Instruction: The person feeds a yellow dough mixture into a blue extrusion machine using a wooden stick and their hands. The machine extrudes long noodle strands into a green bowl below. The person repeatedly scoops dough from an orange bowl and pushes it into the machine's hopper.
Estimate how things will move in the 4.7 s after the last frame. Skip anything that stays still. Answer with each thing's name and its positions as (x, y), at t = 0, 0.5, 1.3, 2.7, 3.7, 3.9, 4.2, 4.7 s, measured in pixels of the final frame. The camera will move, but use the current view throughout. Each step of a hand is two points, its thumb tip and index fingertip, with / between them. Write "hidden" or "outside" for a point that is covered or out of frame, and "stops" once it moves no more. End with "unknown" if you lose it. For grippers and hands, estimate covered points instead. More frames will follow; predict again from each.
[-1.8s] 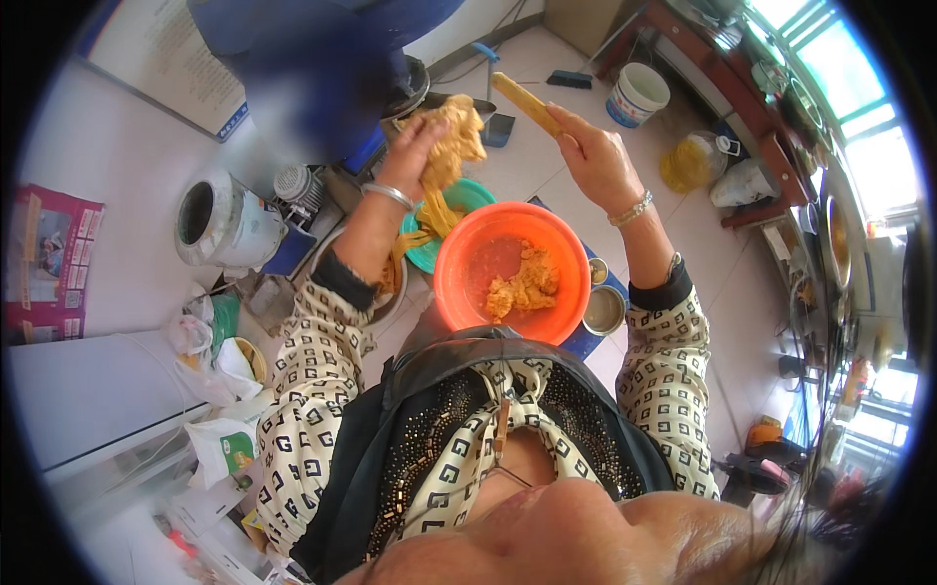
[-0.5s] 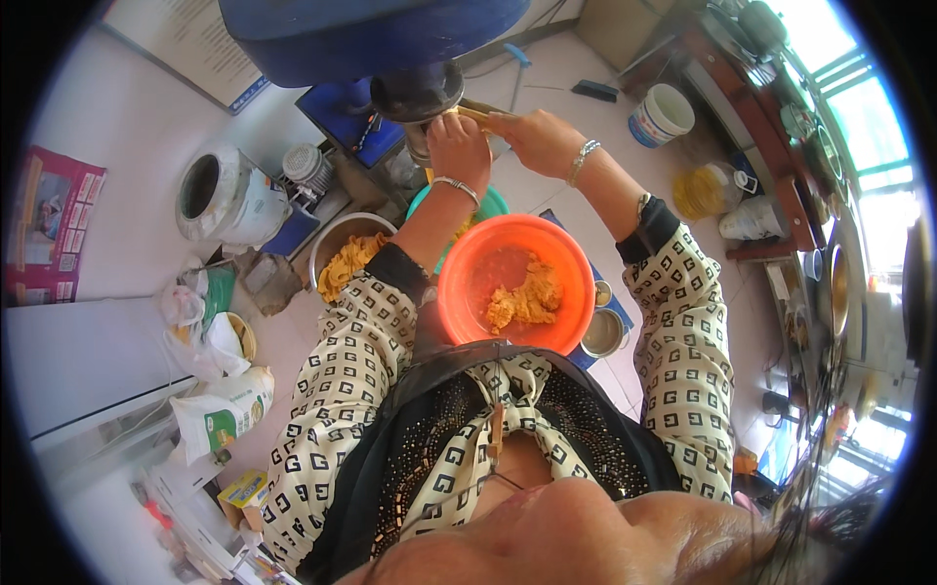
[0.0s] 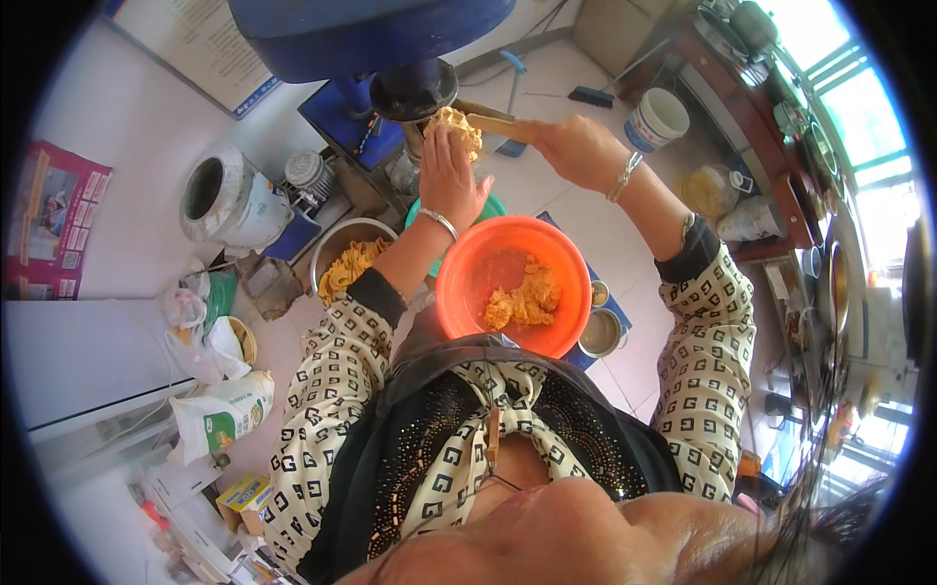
wooden stick: (499, 127) (491, 133) (501, 125) (493, 127) (480, 130) (483, 128) (473, 121) (506, 134)
left hand: (492, 177)/(459, 129) (502, 169)/(478, 136) (498, 157)/(477, 140) (489, 165)/(469, 130) (507, 206)/(484, 157) (510, 193)/(485, 147) (514, 180)/(490, 138) (475, 161)/(452, 142)
right hand: (539, 140)/(518, 121) (523, 146)/(494, 128) (533, 146)/(496, 120) (530, 147)/(504, 121) (528, 152)/(501, 129) (522, 151)/(506, 131) (510, 145)/(501, 132) (554, 160)/(523, 130)

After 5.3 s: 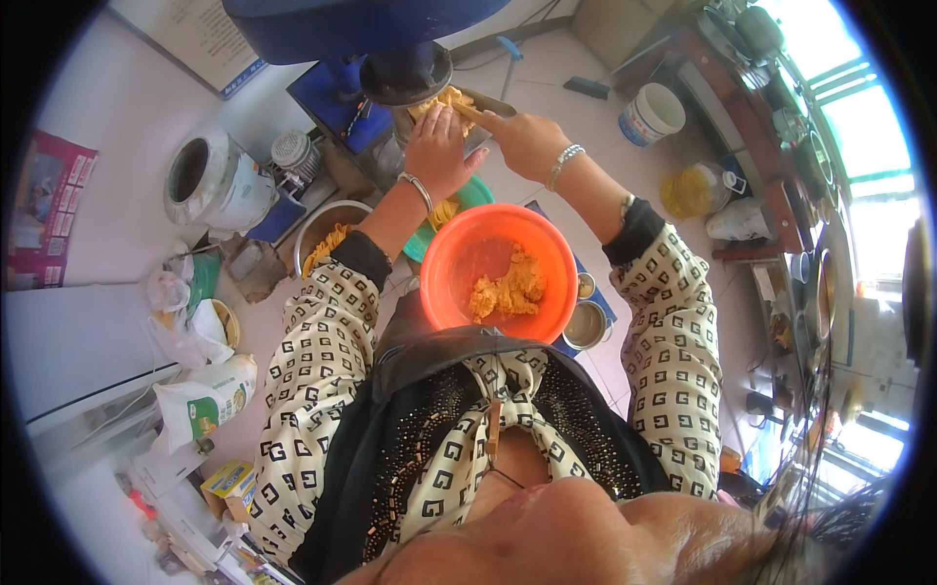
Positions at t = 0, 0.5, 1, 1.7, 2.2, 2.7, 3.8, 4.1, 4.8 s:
left hand: (482, 151)/(456, 114) (487, 162)/(468, 130) (482, 154)/(459, 138) (482, 155)/(466, 136) (491, 167)/(478, 134) (497, 173)/(473, 133) (477, 157)/(449, 114) (476, 155)/(451, 117) (483, 162)/(450, 124)
right hand: (509, 147)/(497, 125) (497, 145)/(480, 117) (520, 133)/(495, 108) (516, 136)/(491, 107) (507, 121)/(484, 105) (506, 145)/(496, 128) (491, 137)/(487, 119) (493, 132)/(485, 108) (505, 149)/(492, 122)

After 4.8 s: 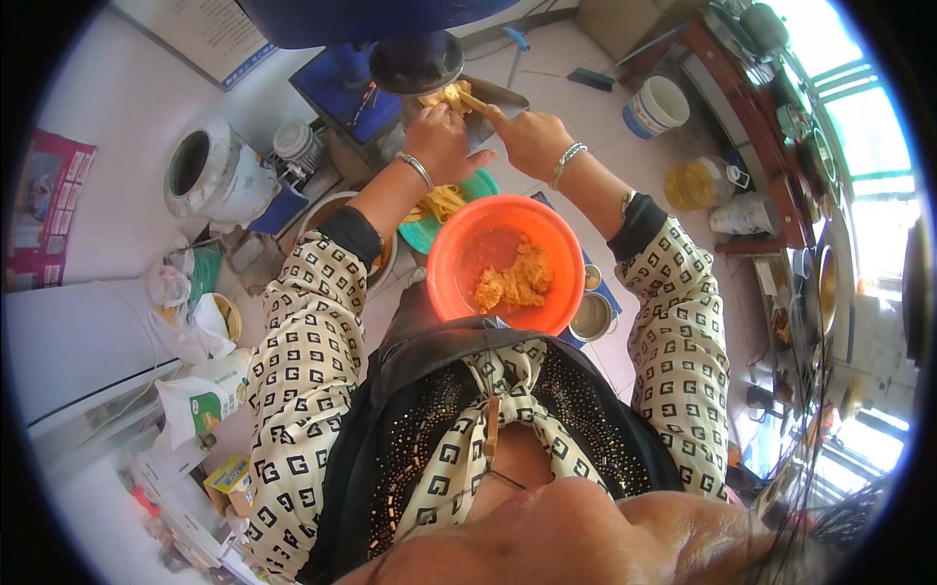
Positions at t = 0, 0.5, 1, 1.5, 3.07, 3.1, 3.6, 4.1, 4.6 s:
wooden stick: (473, 102) (470, 101) (486, 119) (469, 110) (467, 110) (465, 111) (459, 106) stops
left hand: (491, 154)/(458, 116) (491, 156)/(463, 121) (447, 136)/(421, 103) (473, 145)/(444, 102) (471, 155)/(451, 124) (472, 154)/(451, 124) (483, 157)/(459, 127) stops
right hand: (514, 142)/(501, 114) (505, 134)/(490, 108) (531, 148)/(506, 118) (507, 152)/(497, 124) (513, 149)/(492, 115) (510, 148)/(490, 114) (499, 149)/(486, 109) (497, 142)/(483, 106) (494, 140)/(481, 105)

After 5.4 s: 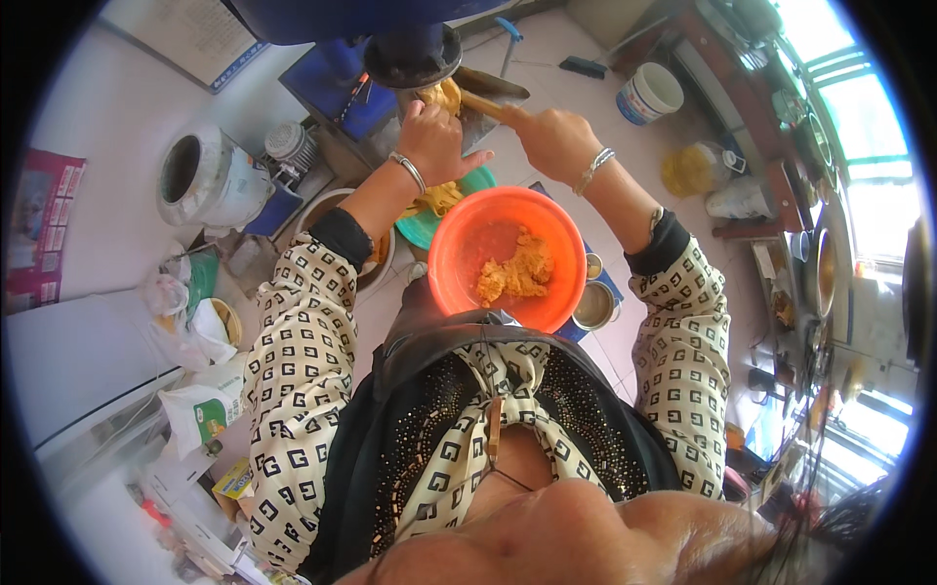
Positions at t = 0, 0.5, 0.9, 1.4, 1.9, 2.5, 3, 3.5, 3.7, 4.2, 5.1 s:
wooden stick: (482, 105) (469, 100) (466, 98) (491, 93) (478, 97) (464, 104) (461, 98) (470, 100) (463, 108) (458, 100) (465, 93)
left hand: (485, 156)/(449, 133) (492, 159)/(456, 136) (493, 159)/(457, 134) (488, 168)/(456, 139) (488, 143)/(456, 115) (450, 131)/(436, 93) (475, 140)/(446, 98) (471, 140)/(443, 101) (468, 147)/(438, 101) (478, 150)/(447, 104) (482, 154)/(471, 115)
right hand: (525, 135)/(504, 105) (509, 144)/(499, 103) (504, 142)/(489, 101) (524, 125)/(514, 105) (514, 125)/(498, 97) (506, 140)/(495, 110) (487, 136)/(492, 114) (504, 132)/(498, 114) (502, 144)/(498, 123) (487, 142)/(492, 115) (493, 126)/(484, 99)

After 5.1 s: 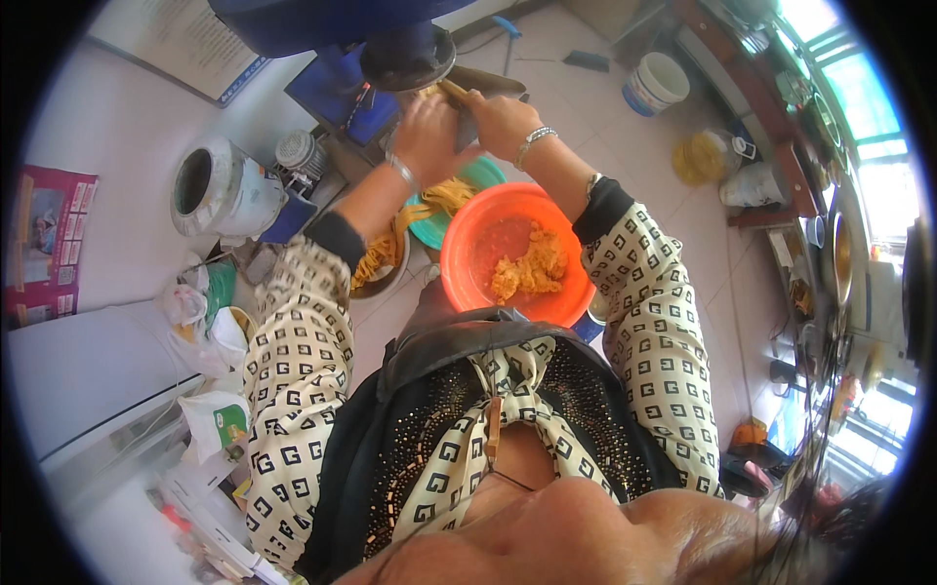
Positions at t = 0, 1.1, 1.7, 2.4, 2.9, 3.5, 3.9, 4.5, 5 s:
wooden stick: (457, 92) (593, 284) (567, 271) (573, 266) (546, 274) (542, 272) (541, 266) (539, 270) (538, 274)
large lump of yellow dough: (432, 91) (329, 73) stops
small lump of yellow dough: (507, 279) (488, 278) (498, 226) (444, 250) (426, 312) (476, 353) (471, 258) (444, 364) (435, 291)
left hand: (479, 152)/(464, 113) (496, 301)/(507, 274) (498, 226)/(496, 208) (449, 270)/(452, 266) (413, 304)/(417, 294) (478, 364)/(481, 348) (458, 271)/(466, 264) (436, 364)/(440, 356) (443, 316)/(441, 288)
right hand: (488, 123)/(477, 96) (598, 313)/(604, 308) (563, 305)/(574, 295) (572, 303)/(583, 294) (559, 307)/(566, 300) (557, 305)/(563, 298) (555, 299)/(560, 294) (555, 301)/(561, 295) (555, 307)/(561, 300)

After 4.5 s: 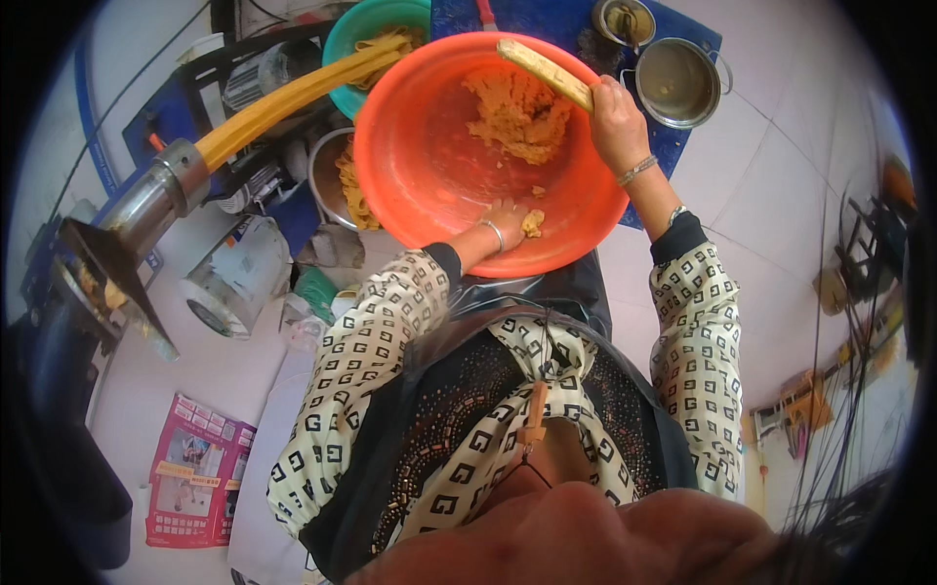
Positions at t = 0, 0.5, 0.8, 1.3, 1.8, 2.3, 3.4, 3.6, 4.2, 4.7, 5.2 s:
wooden stick: (546, 73) (546, 80) (543, 78) (551, 46) (390, 76) (177, 210) (186, 188) (177, 192) (180, 193) (192, 197) (149, 194)
large lump of yellow dough: (111, 294) (111, 294) (111, 294) (111, 294) (111, 294) (136, 311) hidden hidden hidden hidden hidden
small lump of yellow dough: (527, 221) (470, 154) (566, 165) (500, 193) (471, 163) (465, 164) (469, 155) (470, 159) (462, 140) (464, 169) (237, 228)
left hand: (519, 225)/(521, 213) (499, 169)/(477, 143) (581, 184)/(567, 157) (503, 206)/(503, 196) (477, 165)/(474, 122) (446, 125)/(468, 114) (470, 143)/(478, 131) (462, 124)/(469, 126) (433, 122)/(461, 121) (454, 153)/(475, 137) (211, 231)/(211, 193)
right hand: (595, 98)/(596, 89) (597, 109)/(597, 98) (594, 109)/(594, 98) (599, 82)/(597, 70) (456, 126)/(437, 97) (214, 196)/(178, 190) (225, 177)/(193, 168) (218, 186)/(187, 174) (216, 189)/(185, 179) (233, 186)/(199, 179) (189, 189)/(157, 171)

